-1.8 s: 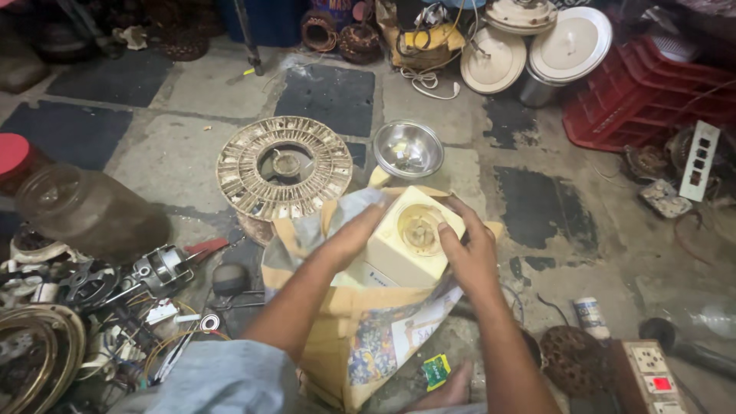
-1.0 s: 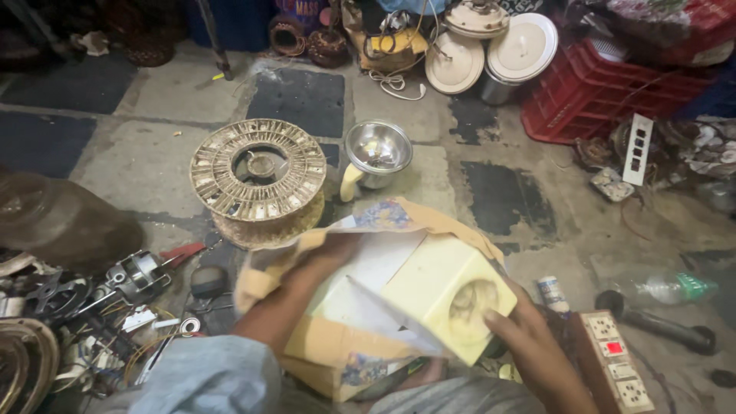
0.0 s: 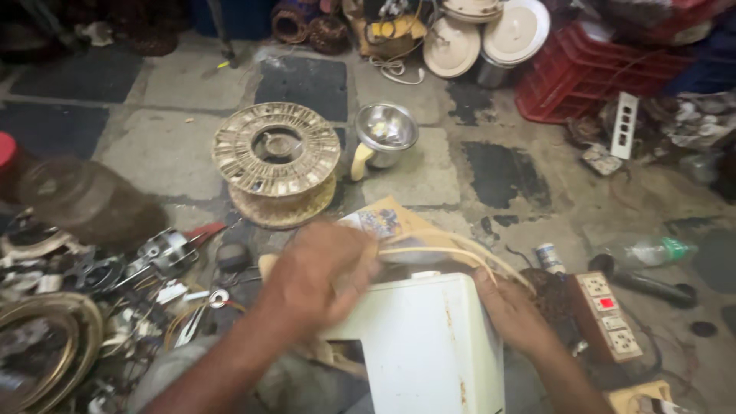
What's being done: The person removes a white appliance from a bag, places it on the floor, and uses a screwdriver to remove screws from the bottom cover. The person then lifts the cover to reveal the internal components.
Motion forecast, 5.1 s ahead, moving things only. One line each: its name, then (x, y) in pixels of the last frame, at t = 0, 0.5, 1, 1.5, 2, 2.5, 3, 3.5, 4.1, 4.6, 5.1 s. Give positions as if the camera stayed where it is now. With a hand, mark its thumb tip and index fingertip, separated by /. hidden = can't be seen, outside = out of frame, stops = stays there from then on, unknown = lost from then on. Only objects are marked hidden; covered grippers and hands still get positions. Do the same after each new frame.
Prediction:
white mixer grinder base: (423, 343) (429, 357) (428, 360) (425, 292) (374, 261) (408, 217) (403, 209) stops
patterned tote bag with tan trim: (374, 236) (337, 301) (323, 307) (113, 304) (106, 289) stops
cream power cord with plug: (460, 247) (460, 247) (460, 247) outside (337, 390) (326, 336) (256, 196) (285, 207) (389, 208) (362, 184) (392, 346)
left hand: (370, 269)/(371, 236) (332, 224)/(366, 250) (311, 259)/(319, 260) outside (289, 297)/(261, 253) (218, 216)/(183, 176) (194, 223)/(201, 215) (208, 244)/(219, 227) (360, 281)/(370, 263) (335, 196)/(355, 161) (267, 261)/(294, 262)
right hand: (480, 273)/(466, 280) (423, 309)/(422, 269) (343, 373)/(334, 302) (444, 371)/(492, 274) (402, 283)/(395, 217) (421, 230)/(445, 180) (434, 235)/(451, 198) (380, 253)/(367, 233) (455, 242)/(431, 228) (375, 352)/(384, 302) (571, 366)/(583, 339)

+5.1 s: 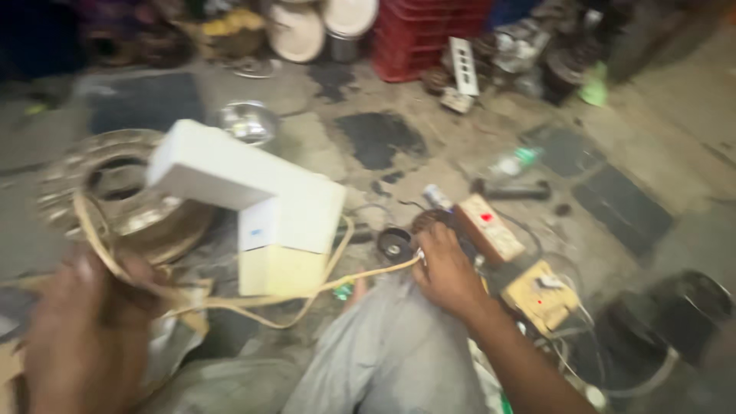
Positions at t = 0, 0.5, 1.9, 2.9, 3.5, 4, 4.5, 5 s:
white mixer grinder base: (270, 207) (270, 207) (270, 207) (281, 188) (318, 146) (282, 211) (268, 239) (258, 234)
cream power cord with plug: (253, 301) (365, 284) (412, 228) (357, 171) stops
left hand: (76, 267)/(110, 259) (386, 302)/(372, 281) (427, 235)/(424, 233) (221, 122)/(193, 101) (240, 160)/(202, 117) (250, 200)/(206, 174) (234, 216)/(194, 198) (218, 214)/(188, 202)
right hand: (416, 262)/(416, 237) (502, 246)/(504, 232) (520, 217)/(505, 204) (255, 153)/(257, 87) (311, 135)/(327, 83) (302, 105)/(299, 94) (233, 209)/(198, 190) (198, 214)/(214, 188)

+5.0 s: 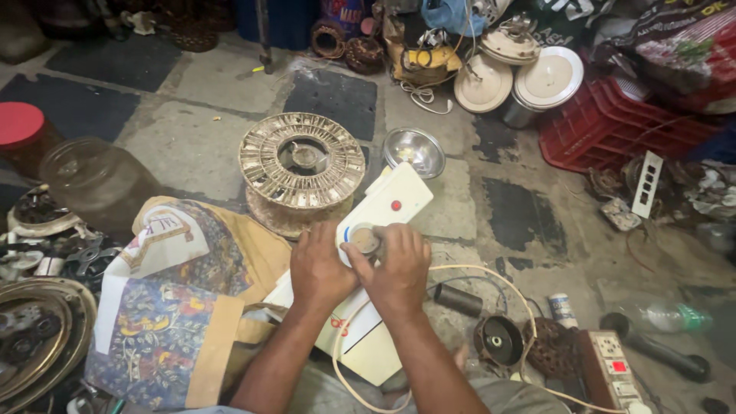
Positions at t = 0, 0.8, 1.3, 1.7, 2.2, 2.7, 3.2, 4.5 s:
white mixer grinder base: (362, 270) (411, 246) (446, 272) (430, 276) (442, 268) (441, 289) (433, 289) (473, 288)
cream power cord with plug: (512, 287) (512, 287) (512, 287) (512, 287) (512, 287) (512, 287) (512, 287) (580, 407)
left hand: (357, 250)/(338, 225) (408, 291)/(406, 241) (442, 315)/(462, 294) (438, 328)/(446, 287) (417, 325)/(399, 280) (363, 302)/(347, 261) (346, 286)/(336, 263) (372, 295)/(360, 266)
right hand: (346, 247)/(375, 230) (433, 282)/(418, 277) (429, 273)/(416, 251) (440, 325)/(419, 304) (444, 328)/(431, 310) (417, 369)/(421, 361) (668, 408)/(696, 402) (614, 394)/(646, 411)

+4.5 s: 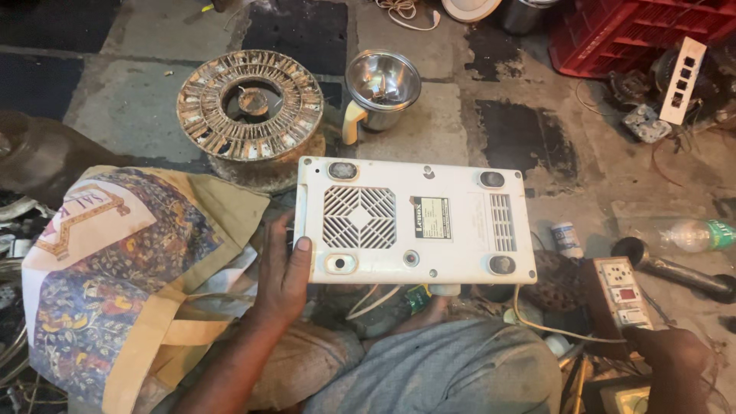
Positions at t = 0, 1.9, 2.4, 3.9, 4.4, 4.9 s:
white mixer grinder base: (414, 222) (392, 237) stops
cream power cord with plug: (552, 334) (541, 359) stops
left hand: (303, 240)/(296, 210) (236, 304)/(236, 293) (233, 339)/(248, 319) (281, 305)/(275, 288) outside outside
right hand: (600, 317)/(635, 332) outside outside (526, 388)/(529, 358) (456, 327)/(456, 306) unknown

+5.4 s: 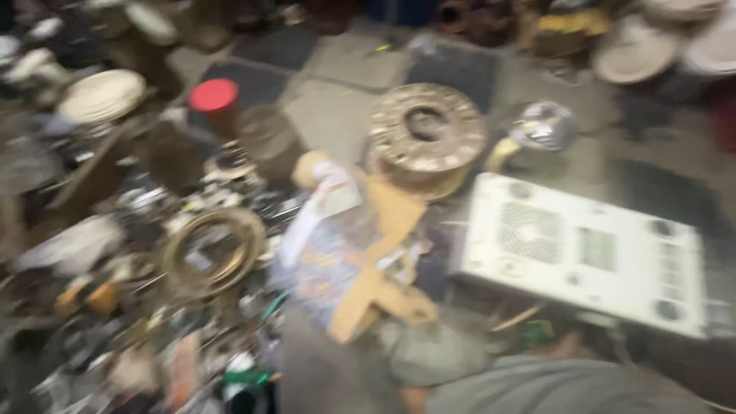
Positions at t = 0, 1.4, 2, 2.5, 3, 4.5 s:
green-handled screwdriver with short yellow shaft: hidden (498, 368) outside (580, 387) stops
left hand: (117, 271)/(102, 256) (494, 352)/(491, 325) (398, 256)/(420, 262) (495, 366)/(524, 351) (504, 365)/(515, 351) (472, 349)/(482, 349)
right hand: (727, 363)/(715, 346) (513, 392)/(480, 363) outside/(536, 393) outside/(607, 391) outside/(612, 392) outside/(592, 395)

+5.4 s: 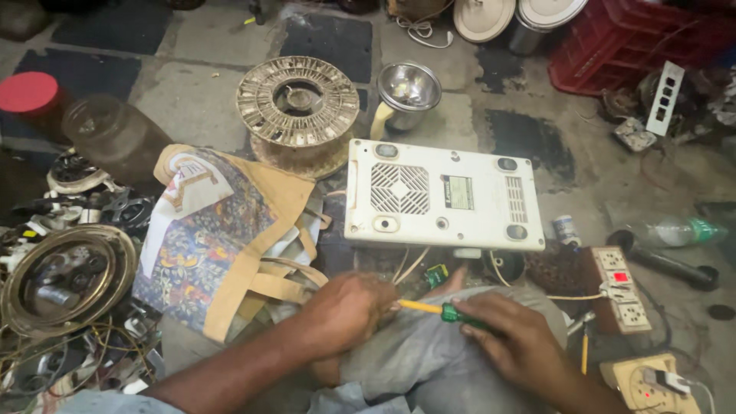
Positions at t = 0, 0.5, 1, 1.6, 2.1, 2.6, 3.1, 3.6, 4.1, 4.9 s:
green-handled screwdriver with short yellow shaft: (453, 313) (531, 226) (517, 221) (516, 221) (524, 210) (527, 214) (503, 219) (496, 217) (491, 225) (488, 216)
left hand: (395, 311)/(387, 307) (429, 245)/(446, 221) (421, 245)/(439, 219) (422, 245)/(439, 221) (418, 246)/(438, 221) (421, 245)/(439, 219) (415, 244)/(438, 217) (427, 252)/(441, 219) (470, 245)/(469, 234) (461, 246)/(460, 231)
right hand: (471, 332)/(464, 305) (564, 223)/(593, 185) (543, 219)/(563, 180) (541, 217)/(563, 179) (556, 193)/(577, 164) (558, 200)/(579, 172) (520, 214)/(545, 171) (496, 214)/(510, 179) (493, 217)/(501, 199) (503, 216)/(512, 198)

